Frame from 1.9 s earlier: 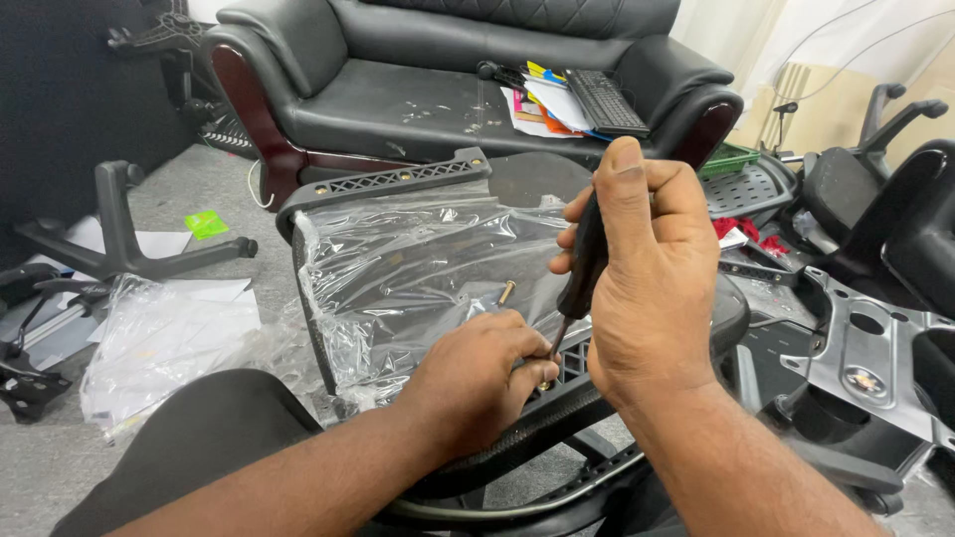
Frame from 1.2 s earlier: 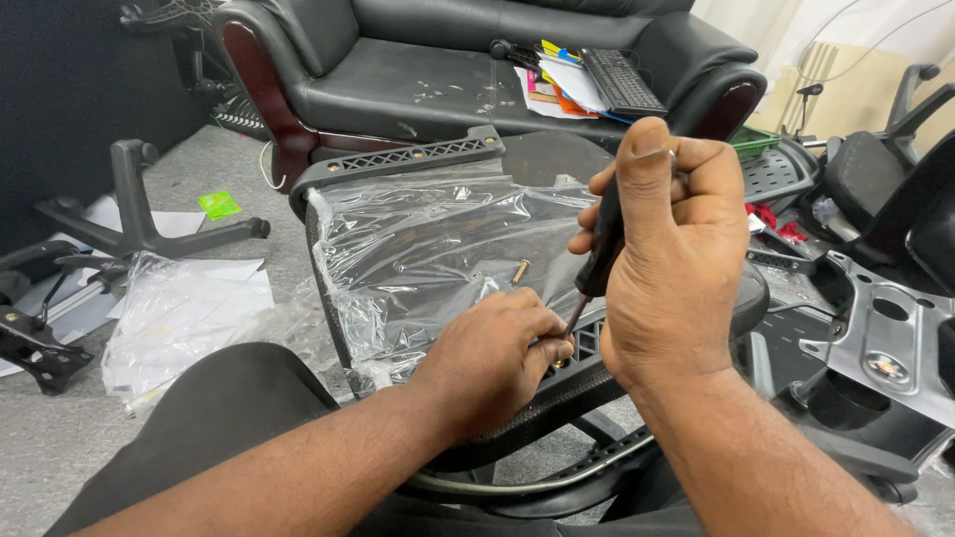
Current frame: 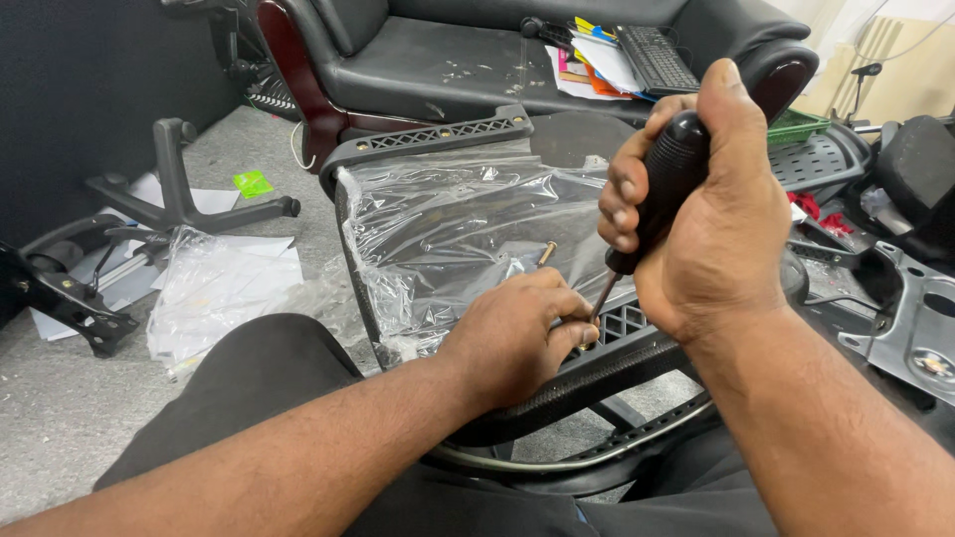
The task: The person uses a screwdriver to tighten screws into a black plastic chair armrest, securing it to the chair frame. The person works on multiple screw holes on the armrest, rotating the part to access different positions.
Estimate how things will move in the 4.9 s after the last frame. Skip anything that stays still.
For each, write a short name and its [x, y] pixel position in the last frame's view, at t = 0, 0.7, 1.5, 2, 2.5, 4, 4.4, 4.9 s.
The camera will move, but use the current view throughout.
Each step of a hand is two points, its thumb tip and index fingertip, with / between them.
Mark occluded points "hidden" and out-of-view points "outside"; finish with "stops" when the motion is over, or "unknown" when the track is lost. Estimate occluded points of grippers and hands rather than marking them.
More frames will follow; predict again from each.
left hand: [597, 338]/[586, 325] [590, 327]/[597, 328] [602, 321]/[613, 321] [607, 326]/[604, 316] [602, 327]/[600, 326] [601, 332]/[609, 319] [595, 320]/[606, 323] [604, 323]/[601, 322]
right hand: [738, 64]/[664, 124] [732, 60]/[664, 131] [768, 90]/[644, 121] [796, 113]/[670, 117] [717, 134]/[680, 138] [630, 259]/[620, 235] [621, 266]/[635, 247] [625, 262]/[641, 247]

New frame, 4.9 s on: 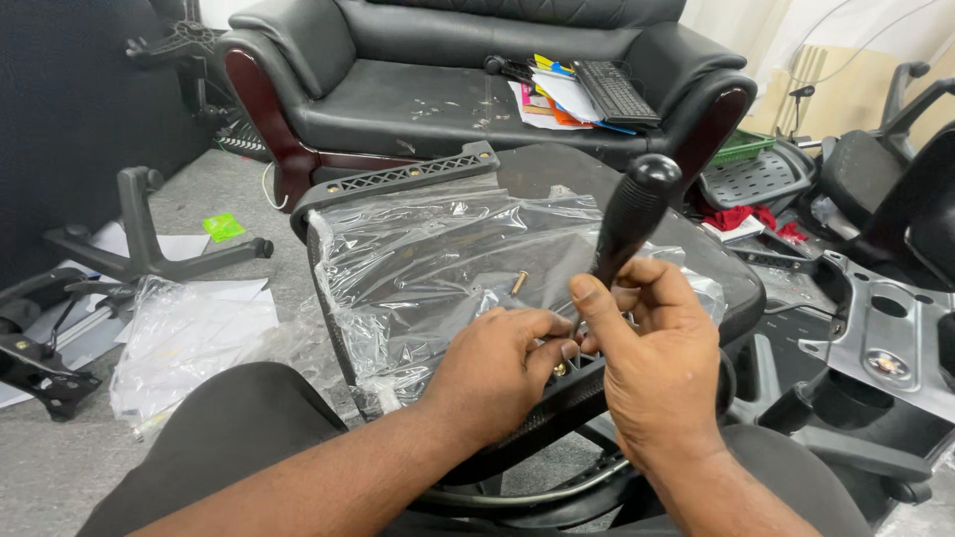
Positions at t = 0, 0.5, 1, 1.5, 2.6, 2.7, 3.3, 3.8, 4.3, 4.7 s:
black-handled screwdriver: [618, 242] [598, 239] [620, 234] [617, 244] [614, 238] [618, 246] [620, 231] [624, 237] [620, 232] [615, 235]
left hand: [572, 348]/[569, 346] [555, 340]/[571, 334] [572, 332]/[584, 321] [562, 346]/[572, 339] [580, 334]/[590, 326] [577, 334]/[582, 331] [567, 329]/[580, 323] [572, 340]/[567, 332] [567, 330]/[579, 322] [573, 338]/[566, 326]
right hand: [587, 289]/[602, 274] [590, 283]/[584, 263] [593, 278]/[591, 258] [584, 292]/[595, 276] [599, 287]/[592, 266] [580, 295]/[595, 270] [587, 285]/[605, 256] [586, 285]/[607, 269] [586, 288]/[599, 264] [583, 287]/[603, 251]

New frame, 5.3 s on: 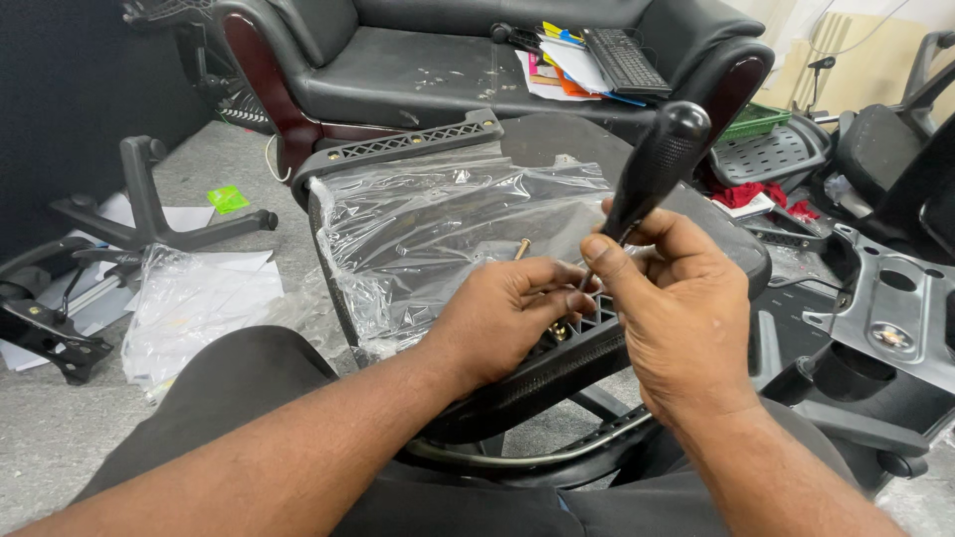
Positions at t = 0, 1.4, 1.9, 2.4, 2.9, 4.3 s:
black-handled screwdriver: [631, 200] [622, 199] [619, 195] [628, 193] [622, 193] [614, 191]
left hand: [580, 297]/[595, 285] [579, 309]/[588, 299] [576, 311]/[579, 306] [587, 318]/[577, 300] [587, 312]/[584, 299] [583, 309]/[573, 301]
right hand: [592, 244]/[604, 206] [592, 248]/[600, 222] [588, 246]/[602, 227] [604, 242]/[597, 223] [595, 242]/[597, 216] [576, 250]/[591, 213]

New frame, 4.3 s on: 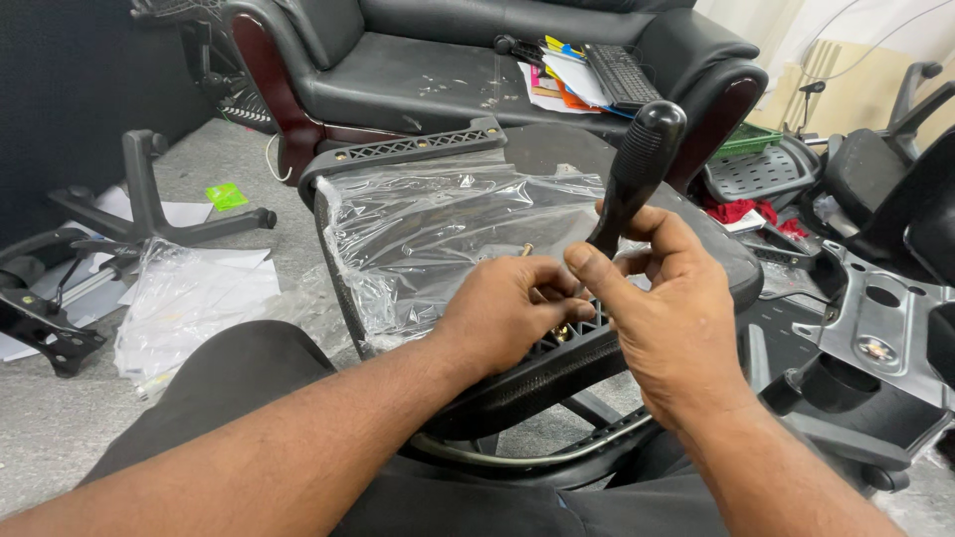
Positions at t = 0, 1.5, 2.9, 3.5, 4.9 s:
left hand: [586, 314]/[575, 307] [587, 331]/[571, 315] [582, 297]/[588, 286] [583, 295]/[580, 287] [587, 304]/[586, 290]
right hand: [582, 256]/[597, 220] [594, 240]/[600, 221] stops

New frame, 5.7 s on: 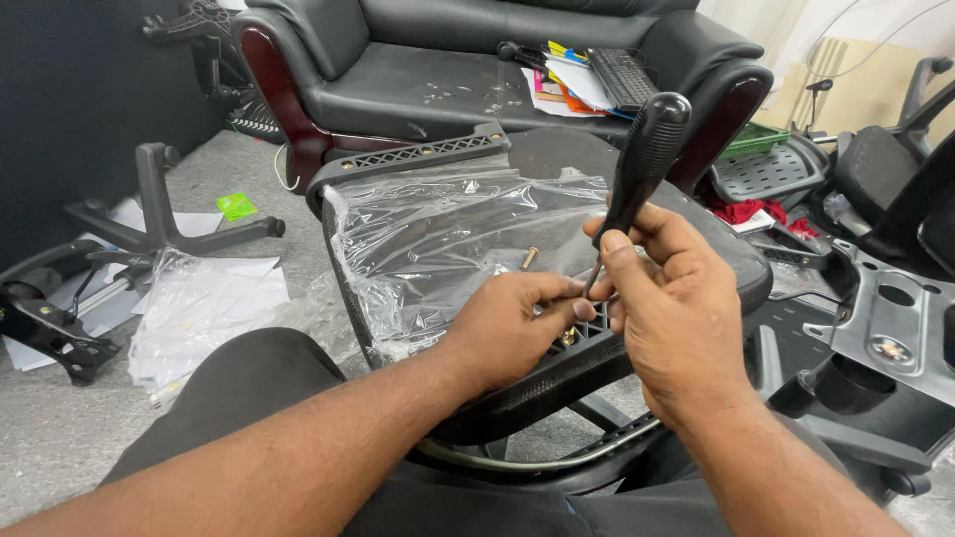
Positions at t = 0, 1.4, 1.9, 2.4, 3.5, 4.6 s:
left hand: [586, 311]/[593, 302] [596, 326]/[574, 316] [592, 322]/[579, 317] [593, 324]/[579, 316] [597, 332]/[570, 321] [595, 334]/[569, 320]
right hand: [606, 241]/[601, 219] [601, 250]/[609, 217] [582, 249]/[605, 238] [590, 245]/[610, 225] [609, 225]/[622, 186] [603, 230]/[610, 213]

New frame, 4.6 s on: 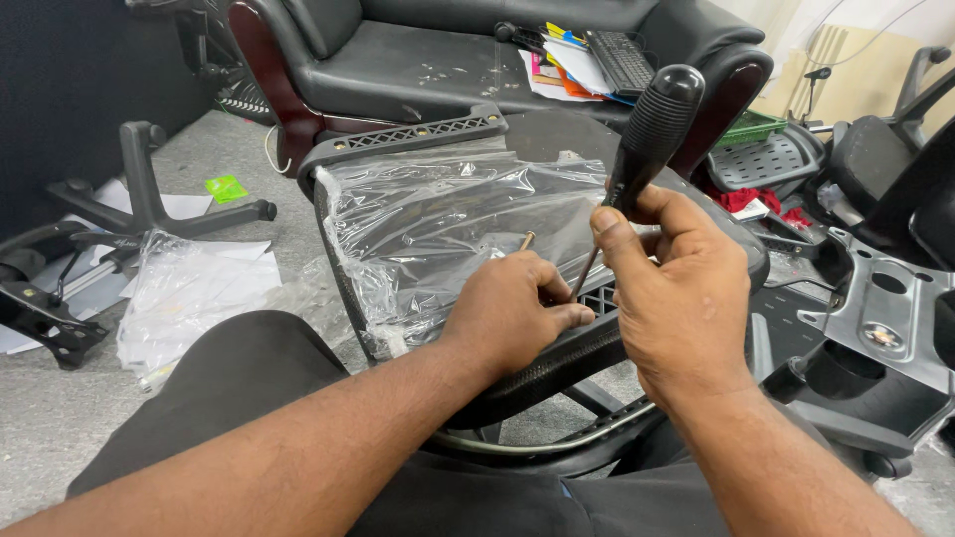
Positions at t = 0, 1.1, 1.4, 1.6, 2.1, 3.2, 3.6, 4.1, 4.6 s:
black-handled screwdriver: [628, 185] [633, 186] [649, 181] [669, 170] [684, 173] [630, 181] [641, 181] [627, 174] [634, 173]
left hand: [589, 321]/[562, 307] [585, 325]/[566, 309] [592, 327]/[558, 318] [592, 326]/[560, 320] [596, 331]/[561, 284] [586, 326]/[562, 309] [588, 305]/[579, 301] [587, 306]/[584, 296] [581, 305]/[585, 296]
right hand: [598, 214]/[605, 198] [589, 213]/[608, 189] [626, 209]/[632, 176] [645, 195]/[654, 163] [661, 196]/[669, 166] [615, 204]/[615, 172] [597, 213]/[612, 188] [622, 196]/[620, 167] [594, 212]/[612, 186]

